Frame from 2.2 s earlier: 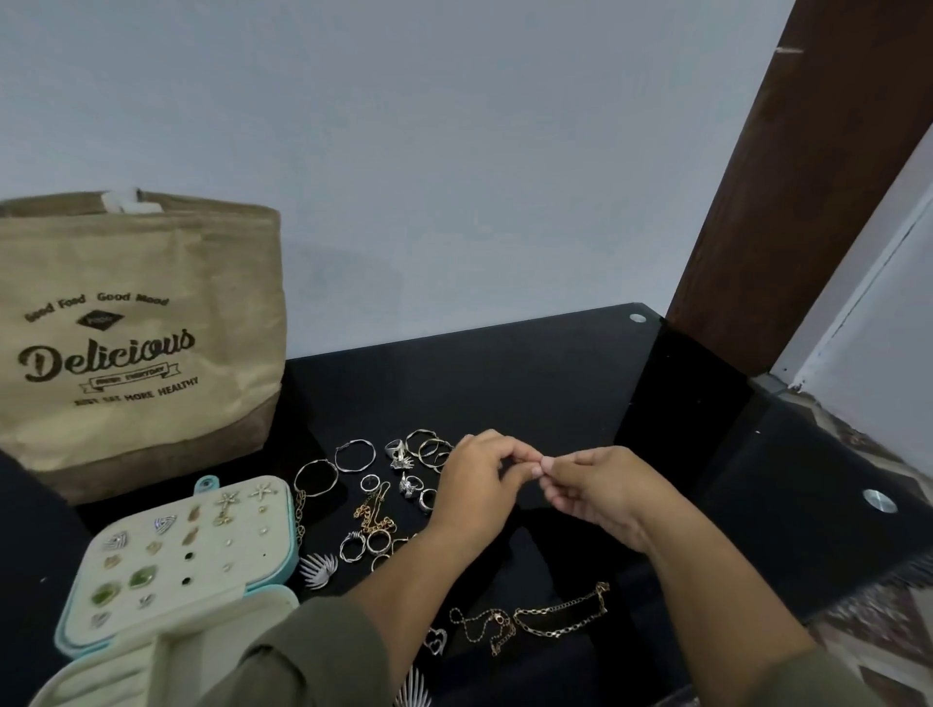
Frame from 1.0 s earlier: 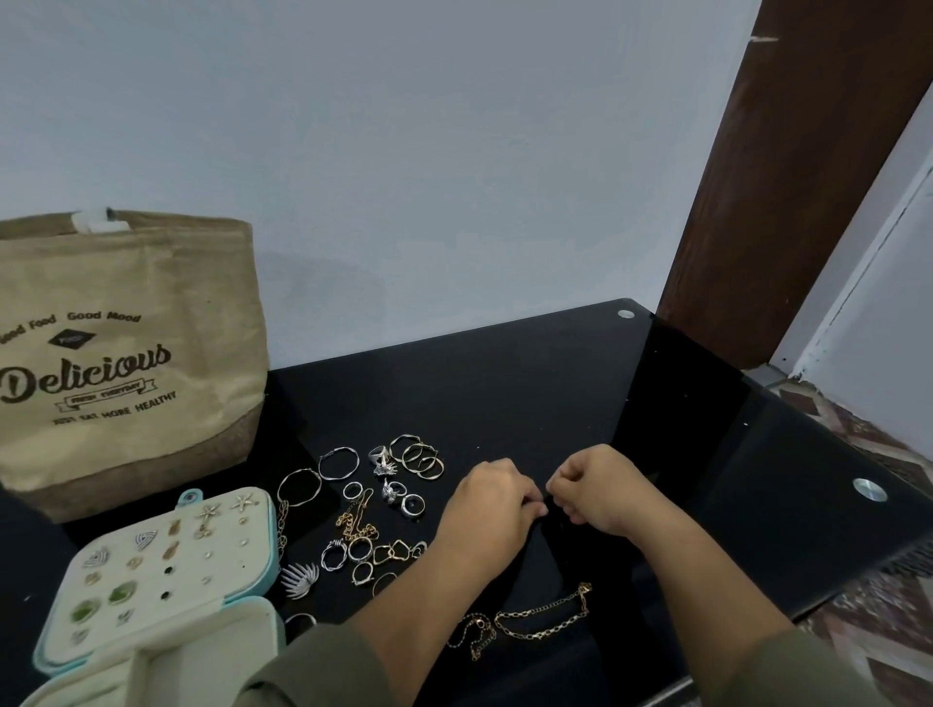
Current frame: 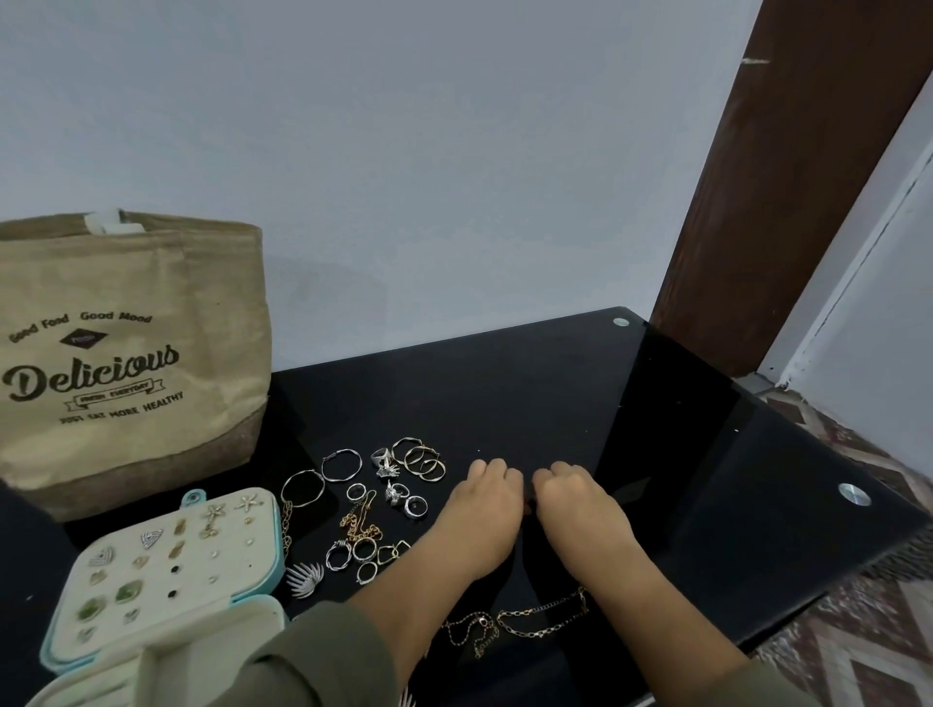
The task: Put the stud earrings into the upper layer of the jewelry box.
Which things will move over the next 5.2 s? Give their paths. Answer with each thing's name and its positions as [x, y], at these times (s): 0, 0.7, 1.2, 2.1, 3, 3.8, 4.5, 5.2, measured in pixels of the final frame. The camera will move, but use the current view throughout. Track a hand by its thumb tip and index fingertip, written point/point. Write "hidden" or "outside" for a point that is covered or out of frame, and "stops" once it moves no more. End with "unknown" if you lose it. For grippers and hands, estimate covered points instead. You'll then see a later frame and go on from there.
cream earring panel of the jewelry box: [165, 571] [165, 571] [165, 571] [152, 560] [164, 555] [149, 553] stops
left hand: [506, 496]/[514, 481] [259, 537]/[260, 541] [222, 554]/[232, 552] [233, 557]/[222, 548] [238, 562]/[190, 531] [265, 576]/[171, 500] [243, 576]/[175, 495] [256, 573]/[181, 492]
right hand: [549, 490]/[537, 486] [312, 486]/[313, 480] [224, 488]/[236, 482] [232, 488]/[232, 487] [222, 477]/[232, 483] [207, 453]/[207, 461] [229, 449]/[223, 461] [236, 447]/[226, 457]

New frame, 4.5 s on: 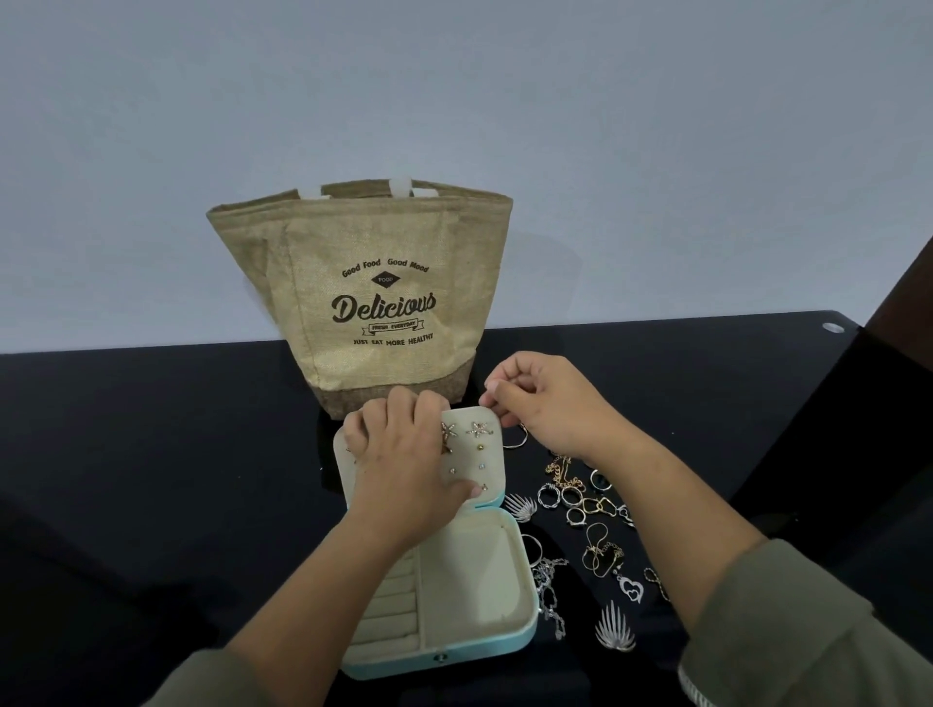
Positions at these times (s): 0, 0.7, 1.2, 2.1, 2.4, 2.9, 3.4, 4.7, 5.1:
cream earring panel of the jewelry box: [423, 459] [425, 458] [434, 504] [429, 520] stops
left hand: [485, 490]/[443, 413] [499, 490]/[447, 412] [482, 486]/[427, 508] [484, 489]/[428, 525] [482, 489]/[428, 523] stops
right hand: [491, 384]/[487, 392] [492, 384]/[485, 391] [493, 478]/[490, 485] [490, 495]/[486, 498] [490, 493]/[488, 497] [490, 495]/[487, 500] [495, 491]/[489, 500] [490, 493]/[489, 493] [517, 519]/[489, 505]

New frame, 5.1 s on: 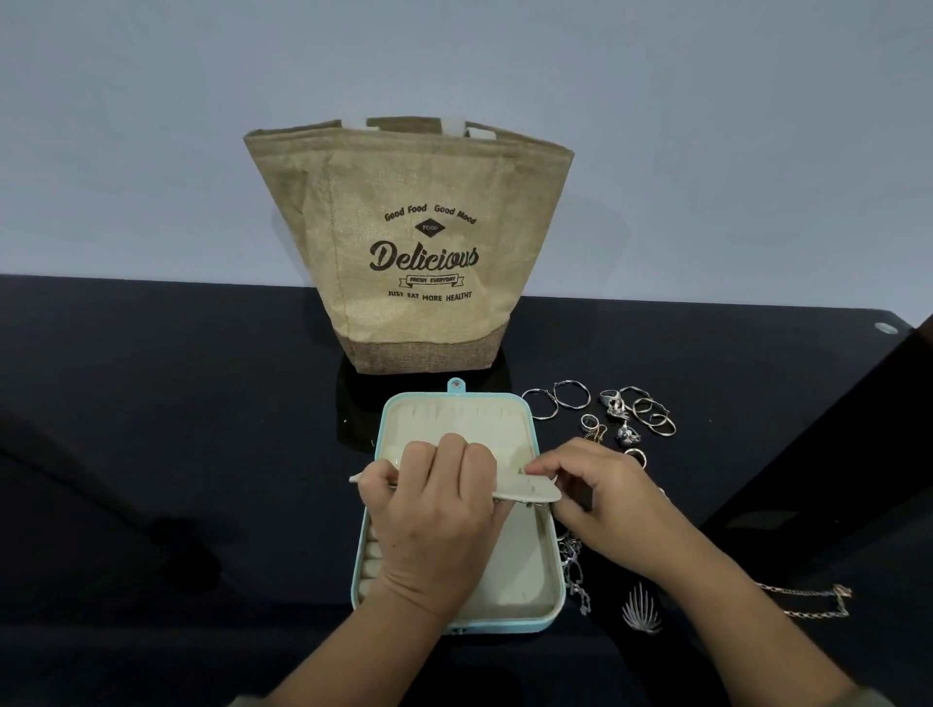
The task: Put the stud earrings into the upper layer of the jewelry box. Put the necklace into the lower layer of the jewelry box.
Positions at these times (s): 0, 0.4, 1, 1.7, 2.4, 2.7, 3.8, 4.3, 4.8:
cream earring panel of the jewelry box: [459, 483] [459, 466] [457, 423] [455, 422] [461, 507] [459, 519] [424, 520] [419, 512] [419, 512]
left hand: [524, 458]/[464, 481] [532, 455]/[467, 455] [383, 415]/[391, 409] [379, 422]/[389, 405] [356, 507]/[375, 493] [382, 520]/[378, 499] [339, 497]/[350, 491] [445, 403]/[452, 390] [460, 399]/[469, 391]
right hand: [548, 491]/[522, 474] [532, 475]/[525, 474] [524, 438]/[523, 444] [531, 433]/[526, 445] [551, 497]/[531, 485] [540, 517]/[522, 488] [548, 492]/[520, 479] [518, 420]/[538, 438] [545, 413]/[537, 423]

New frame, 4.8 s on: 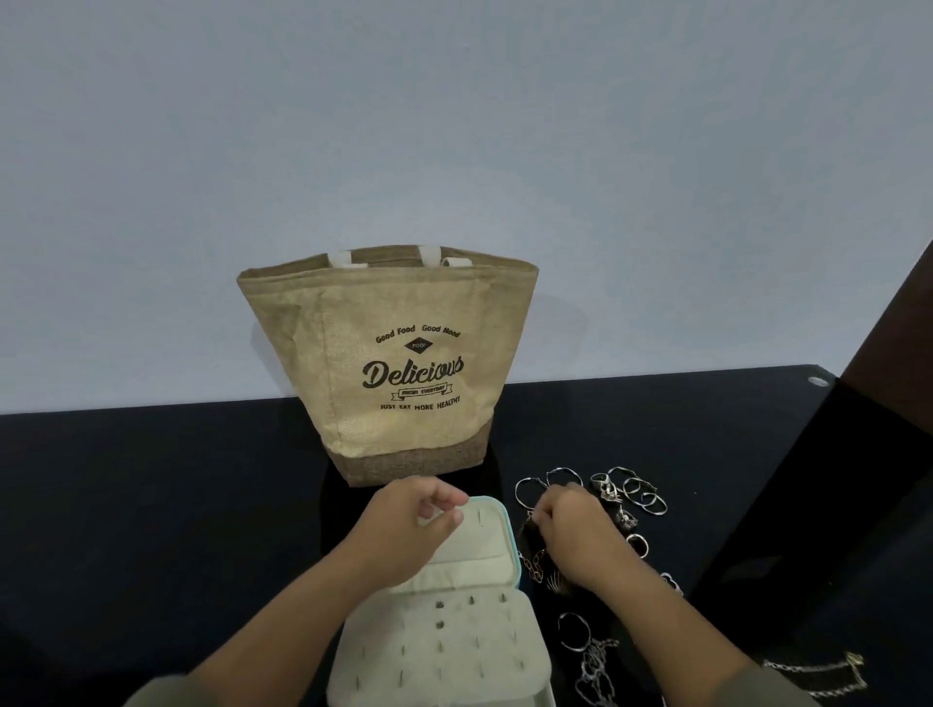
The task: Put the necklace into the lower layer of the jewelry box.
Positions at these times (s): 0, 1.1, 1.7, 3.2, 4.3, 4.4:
short gold link chain: [531, 558] [481, 557] [476, 543] [492, 563] stops
left hand: [463, 509]/[471, 499] [464, 522]/[465, 527] [472, 494]/[470, 499] [488, 559]/[458, 555] [745, 647]/[766, 644] [746, 656]/[762, 647]
right hand: [544, 508]/[537, 519] [495, 507]/[492, 519] [489, 507]/[487, 505] [502, 542]/[502, 555] [828, 655]/[809, 647] [830, 674]/[807, 657]

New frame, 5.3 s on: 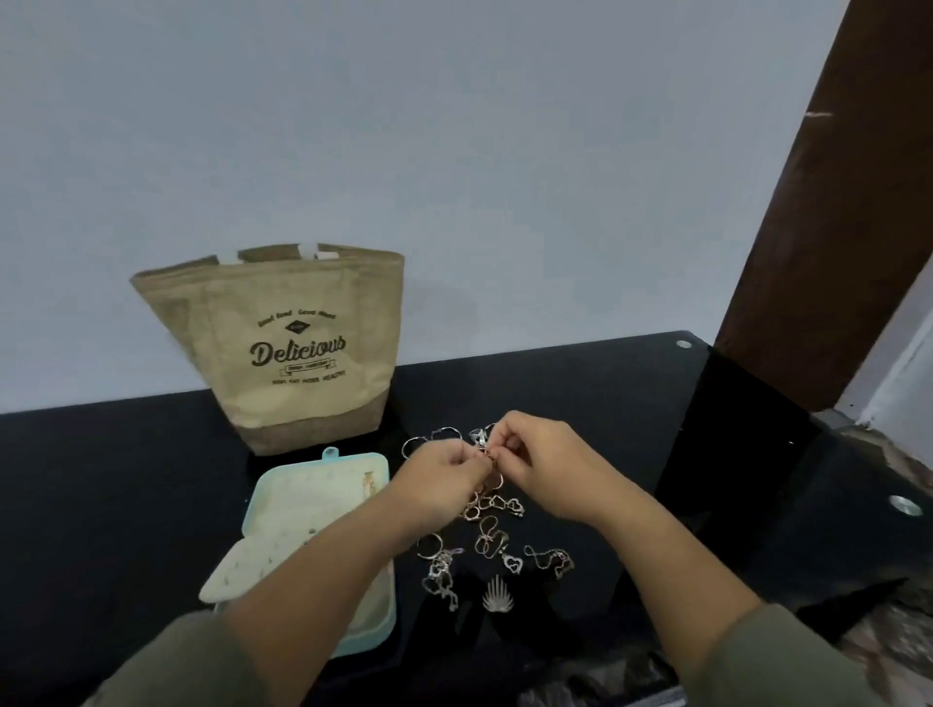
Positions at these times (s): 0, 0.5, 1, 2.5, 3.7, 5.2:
gold link chain with clasp: [485, 461] [334, 496] [349, 499] [351, 496] [339, 491] [347, 504]
left hand: [489, 459]/[492, 476] [332, 499]/[337, 507] [342, 461]/[329, 472] [345, 463]/[315, 467] [344, 505]/[320, 517] [530, 526]/[530, 525]
right hand: [493, 449]/[487, 454] [348, 466]/[345, 461] [359, 467]/[358, 464] [356, 454]/[360, 459] [342, 500]/[346, 503] [564, 543]/[563, 546]

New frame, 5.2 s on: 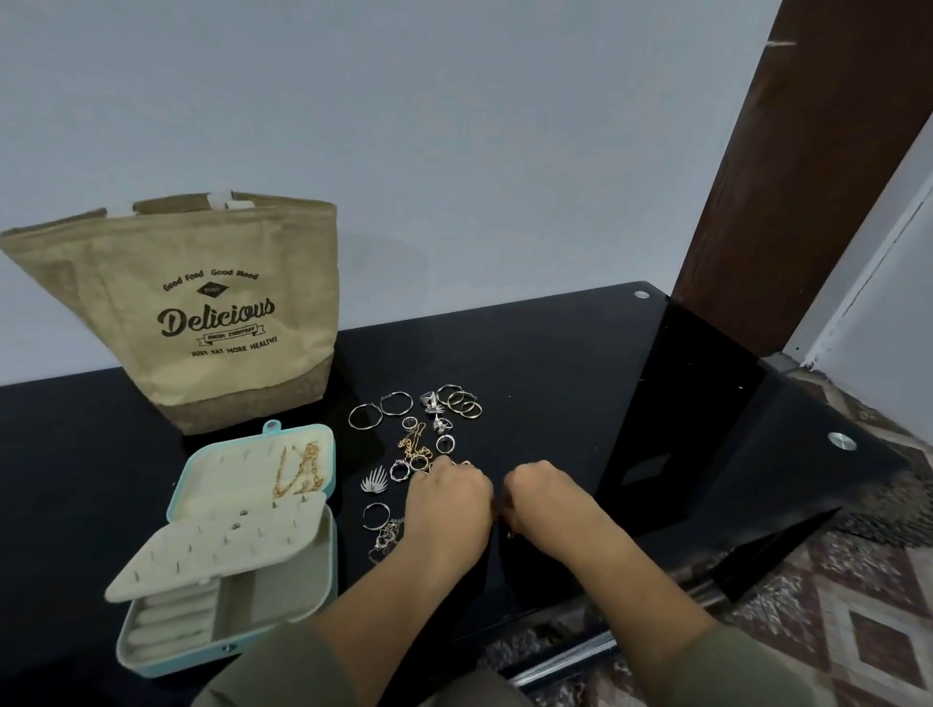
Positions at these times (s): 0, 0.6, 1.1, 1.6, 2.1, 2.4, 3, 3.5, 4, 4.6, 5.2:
thin gold necklace: [503, 518] [382, 508] [267, 500] [289, 496] [295, 486] [297, 484] [290, 476] [288, 474] [304, 474] [260, 471] [260, 471]
left hand: [482, 489]/[483, 488] [363, 422]/[367, 427] [230, 453]/[233, 444] [249, 444]/[251, 443] [255, 438]/[251, 434] [261, 470]/[251, 462] [258, 482]/[262, 478] [250, 490]/[254, 498] [258, 458]/[282, 463] [382, 434]/[396, 424] [403, 448]/[403, 441]
right hand: [518, 502]/[517, 505] [355, 438]/[368, 421] [229, 456]/[232, 437] [255, 446]/[262, 446] [269, 435]/[271, 435] [272, 443]/[267, 447] [260, 477]/[255, 479] [267, 479]/[272, 483] [278, 478]/[280, 483] [427, 440]/[417, 444] [402, 438]/[411, 434]

